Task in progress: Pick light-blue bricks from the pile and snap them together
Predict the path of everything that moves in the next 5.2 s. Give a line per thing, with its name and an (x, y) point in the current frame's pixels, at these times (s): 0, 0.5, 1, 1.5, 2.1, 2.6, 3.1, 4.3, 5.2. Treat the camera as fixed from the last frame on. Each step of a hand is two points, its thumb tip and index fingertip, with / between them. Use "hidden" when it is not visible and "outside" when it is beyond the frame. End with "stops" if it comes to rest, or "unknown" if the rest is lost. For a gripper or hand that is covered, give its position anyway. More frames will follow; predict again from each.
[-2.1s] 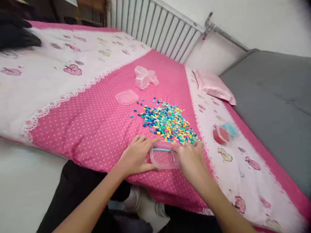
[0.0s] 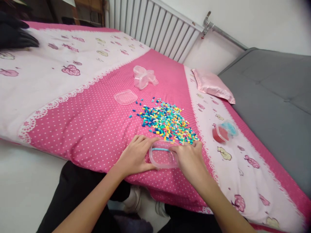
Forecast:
right hand: (175, 149)/(173, 155) (177, 150)/(175, 158) (176, 149)/(173, 154) (174, 149)/(172, 155) (175, 151)/(174, 159) (165, 149)/(156, 150) (162, 151)/(154, 156) (161, 155)/(154, 161) (195, 146)/(188, 146)

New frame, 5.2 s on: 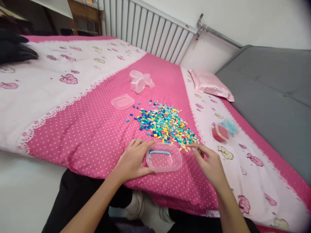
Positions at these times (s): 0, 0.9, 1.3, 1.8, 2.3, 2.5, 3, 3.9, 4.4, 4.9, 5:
clear plastic tub: (164, 158) (160, 155) (160, 154) (162, 153) (161, 153) (161, 152) (161, 152) (165, 153) (159, 153) stops
light-blue brick: hidden hidden hidden hidden hidden hidden hidden (166, 118) (155, 147) (150, 152) (150, 152)
left hand: (157, 171)/(157, 143) (152, 161)/(152, 134) (152, 161)/(152, 135) (155, 163)/(154, 136) (155, 165)/(152, 136) (155, 166)/(151, 136) (155, 164)/(150, 135) (160, 167)/(152, 138) (158, 165)/(150, 139) (160, 165)/(152, 140) (161, 165)/(152, 140)
right hand: (193, 147)/(186, 148) (201, 144)/(194, 139) (192, 143)/(197, 131) (192, 144)/(194, 134) (191, 144)/(192, 134) (192, 144)/(192, 135) (159, 119)/(160, 114) (165, 121)/(163, 121) (159, 144)/(156, 148) (159, 151)/(152, 157) (160, 149)/(153, 156)

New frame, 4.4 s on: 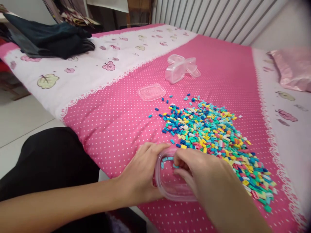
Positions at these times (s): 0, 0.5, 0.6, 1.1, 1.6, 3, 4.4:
light-blue brick: (175, 166) (167, 167) (167, 168) (170, 174) (169, 175) (169, 168) (168, 164)
left hand: (175, 191)/(171, 149) (178, 196)/(173, 153) (179, 198)/(174, 153) (179, 196)/(173, 153) (178, 196)/(174, 154) (177, 196)/(174, 151) (178, 193)/(174, 152)
right hand: (184, 162)/(177, 169) (183, 172)/(169, 175) (184, 171)/(171, 174) (183, 168)/(171, 172) (186, 168)/(176, 177) (187, 168)/(172, 167) (190, 172)/(176, 182)

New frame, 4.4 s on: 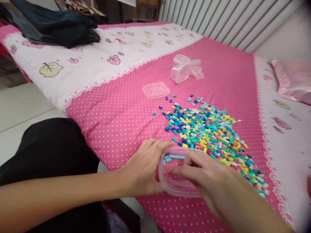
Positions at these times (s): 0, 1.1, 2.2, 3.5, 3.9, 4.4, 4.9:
light-blue brick: hidden hidden (181, 169) (177, 162) stops
right hand: (192, 169)/(177, 177) (201, 136)/(196, 137) (193, 166)/(184, 169) (197, 172)/(182, 172) (195, 172)/(180, 170) (200, 172)/(182, 167) (198, 169)/(177, 158)

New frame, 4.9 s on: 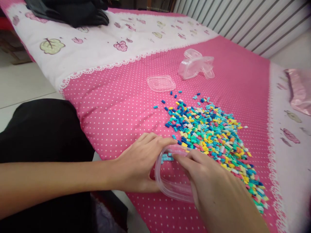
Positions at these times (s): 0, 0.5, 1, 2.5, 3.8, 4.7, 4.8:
right hand: (194, 170)/(173, 156) (194, 172)/(172, 155) (194, 172)/(172, 155) (193, 170)/(174, 160) (181, 172)/(169, 174) (184, 173)/(170, 176) (181, 174)/(169, 177)

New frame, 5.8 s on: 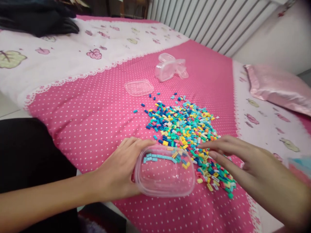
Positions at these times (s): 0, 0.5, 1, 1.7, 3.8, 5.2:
light-blue brick: hidden hidden hidden (192, 139) (159, 164) (161, 163)
left hand: (154, 187)/(157, 147) (150, 183)/(157, 146) (151, 182)/(157, 145) (155, 188)/(159, 149) (158, 192)/(158, 152) (154, 190)/(160, 150)
right hand: (210, 151)/(200, 151) (203, 142)/(197, 145) (195, 135)/(188, 135) (196, 141)/(196, 142) (166, 165)/(160, 171) (193, 129)/(186, 128)

